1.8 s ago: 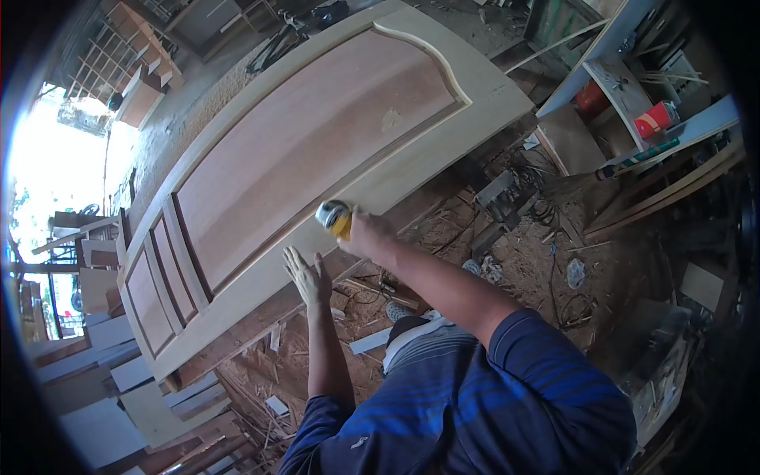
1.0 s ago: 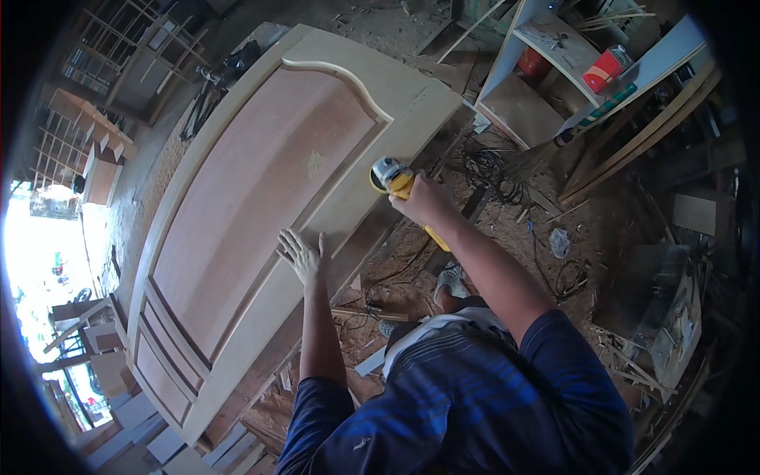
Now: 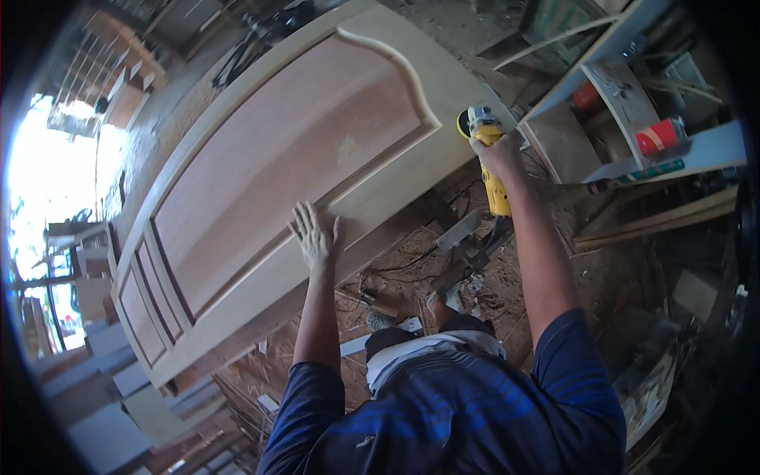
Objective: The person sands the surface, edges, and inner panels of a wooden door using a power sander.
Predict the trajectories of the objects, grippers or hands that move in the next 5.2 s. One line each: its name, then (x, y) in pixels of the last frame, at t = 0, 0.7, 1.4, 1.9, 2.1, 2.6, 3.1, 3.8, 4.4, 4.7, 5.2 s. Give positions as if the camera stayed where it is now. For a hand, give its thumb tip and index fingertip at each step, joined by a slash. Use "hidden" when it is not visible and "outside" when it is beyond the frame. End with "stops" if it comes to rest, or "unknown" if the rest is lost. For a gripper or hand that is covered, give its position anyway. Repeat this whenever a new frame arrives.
yellow corded power sander: (488, 138) (290, 281) (191, 348) (163, 291) (157, 271) (168, 308) (167, 315) (155, 284) (166, 313) (149, 271) (139, 235)
left hand: (339, 218)/(304, 202) (264, 316)/(243, 303) (185, 352)/(202, 345) (154, 294)/(172, 290) (147, 275)/(165, 272) (163, 312)/(178, 303) (160, 319)/(173, 309) (148, 287)/(161, 279) (160, 317)/(173, 305) (142, 274)/(156, 266) (131, 238)/(146, 233)
right hand: (471, 140)/(494, 141) (280, 298)/(304, 276) (193, 354)/(194, 341) (165, 296)/(167, 282) (160, 276)/(162, 262) (167, 312)/(169, 300) (168, 315)/(169, 307) (155, 286)/(159, 275) (166, 314)/(167, 305) (150, 272)/(152, 263) (140, 237)/(144, 227)

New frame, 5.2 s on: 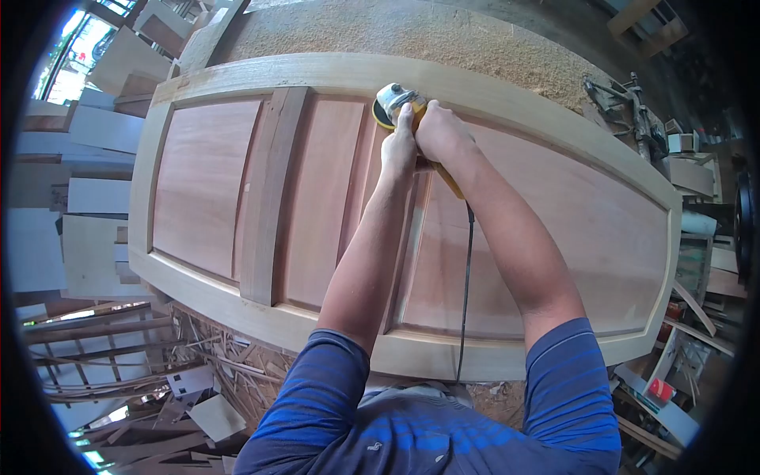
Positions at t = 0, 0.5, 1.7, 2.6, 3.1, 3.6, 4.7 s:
yellow corded power sander: (414, 116) (417, 136) (423, 204) (441, 151) (412, 307) (410, 167) (408, 240)
left hand: (406, 104)/(423, 124) (409, 127)/(423, 150) (387, 327)/(364, 307) (387, 327)/(362, 305) (383, 339)/(344, 322) (388, 329)/(361, 306) (385, 341)/(367, 328)
right hand: (420, 124)/(435, 116) (417, 147)/(432, 137) (416, 227)/(446, 198) (431, 172)/(461, 152) (413, 332)/(433, 297) (402, 190)/(434, 163) (403, 264)/(431, 229)

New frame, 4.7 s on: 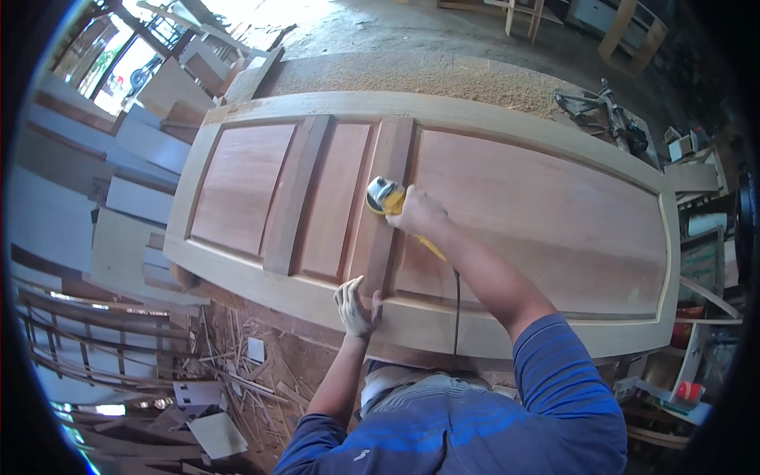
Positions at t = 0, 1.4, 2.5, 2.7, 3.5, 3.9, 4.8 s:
yellow corded power sander: (395, 203) (305, 188) (265, 287) (269, 259) (308, 134) (297, 157) (278, 209)
left hand: (378, 293)/(363, 277) (295, 187)/(320, 194) (254, 290)/(279, 282) (257, 259)/(282, 255) (298, 130)/(320, 142) (286, 153)/(310, 164) (267, 207)/(291, 208)
right hand: (391, 219)/(413, 198) (305, 195)/(320, 186) (273, 294)/(278, 284) (275, 265)/(283, 255) (308, 141)/(322, 134) (297, 164)/(312, 157) (283, 215)/(291, 205)

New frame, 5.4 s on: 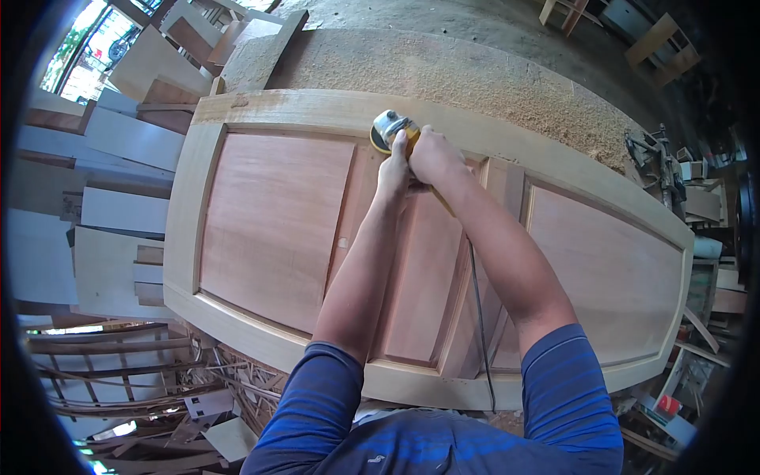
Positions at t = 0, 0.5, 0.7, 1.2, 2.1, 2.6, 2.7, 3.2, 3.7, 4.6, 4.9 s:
yellow corded power sander: (408, 139) (428, 151) (424, 185) (375, 316) (389, 274) (352, 405) (342, 408) (233, 365) (157, 303) (180, 264) (183, 220)
left hand: (399, 132)/(419, 151) (422, 144)/(436, 163) (418, 179)/(435, 193) (362, 320)/(385, 305) (377, 274)/(402, 275) (340, 408)/(364, 396) (331, 410)/(354, 401) (218, 364)/(244, 359) (146, 300)/(165, 299) (170, 263)/(195, 269) (172, 218)/(199, 224)
right hand: (412, 148)/(428, 142) (431, 164)/(448, 154) (428, 195)/(444, 186) (384, 327)/(395, 312) (392, 287)/(408, 273) (352, 419)/(369, 401) (341, 425)/(359, 406) (229, 380)/(247, 367) (155, 316)/(168, 305) (179, 277)/(191, 267) (180, 234)/(195, 222)

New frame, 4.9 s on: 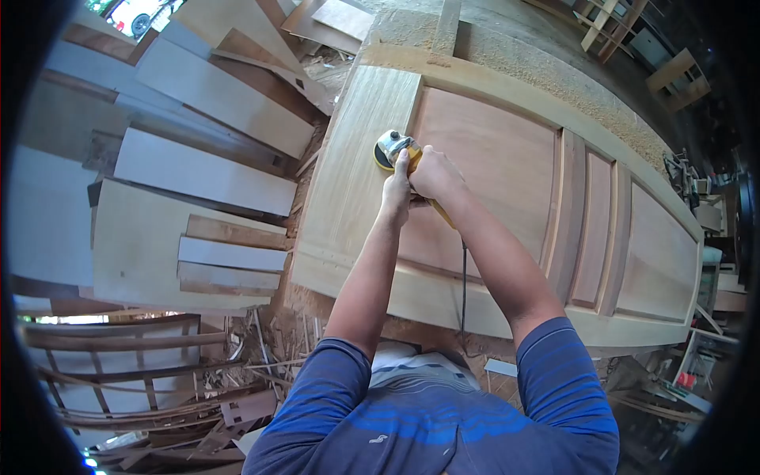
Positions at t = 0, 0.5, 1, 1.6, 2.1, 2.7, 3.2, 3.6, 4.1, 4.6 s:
yellow corded power sander: (411, 158) (428, 79) (419, 120) (368, 271) (373, 196) (413, 84) (404, 102) (370, 215) (346, 240) (381, 110)
left hand: (403, 151)/(423, 169) (423, 68)/(435, 90) (412, 110)/(430, 132) (355, 276)/(382, 266) (361, 191)/(385, 194) (405, 74)/(420, 97) (396, 93)/(411, 113) (361, 214)/(384, 216) (335, 242)/(361, 238) (371, 102)/(394, 122)
right hand: (410, 173)/(429, 164) (425, 89)/(442, 87) (421, 133)/(434, 130) (369, 286)/(385, 268) (367, 201)/(392, 193) (410, 95)/(427, 90) (401, 116)/(418, 110) (371, 228)/(392, 215) (348, 252)/(366, 238) (380, 118)/(401, 113)

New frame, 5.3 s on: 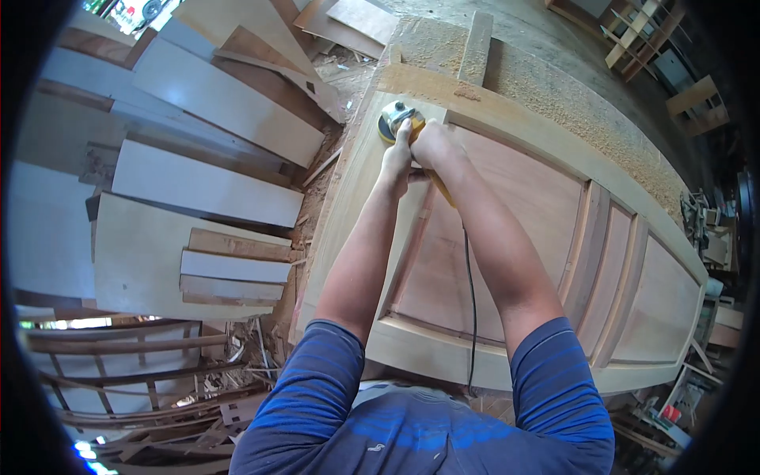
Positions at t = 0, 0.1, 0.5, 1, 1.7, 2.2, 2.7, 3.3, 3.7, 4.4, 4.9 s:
yellow corded power sander: (413, 128) (403, 155) (357, 298) (332, 298) (395, 118) (393, 111) (346, 255) (344, 263) (381, 140) (457, 115) (398, 109)
left hand: (407, 120)/(422, 137) (395, 150)/(412, 164) (345, 302)/(373, 291) (320, 303)/(356, 294) (384, 110)/(405, 128) (386, 102)/(405, 119) (335, 258)/(365, 250) (333, 268)/(368, 260) (371, 145)/(397, 159) (451, 112)/(461, 138) (392, 106)/(407, 125)
right hand: (411, 146)/(429, 137) (402, 172)/(421, 163) (359, 312)/(378, 295) (333, 310)/(353, 294) (393, 131)/(411, 126) (393, 127)/(408, 122) (350, 271)/(367, 255) (352, 279)/(367, 263) (379, 153)/(402, 146) (450, 125)/(467, 129) (398, 116)/(415, 119)

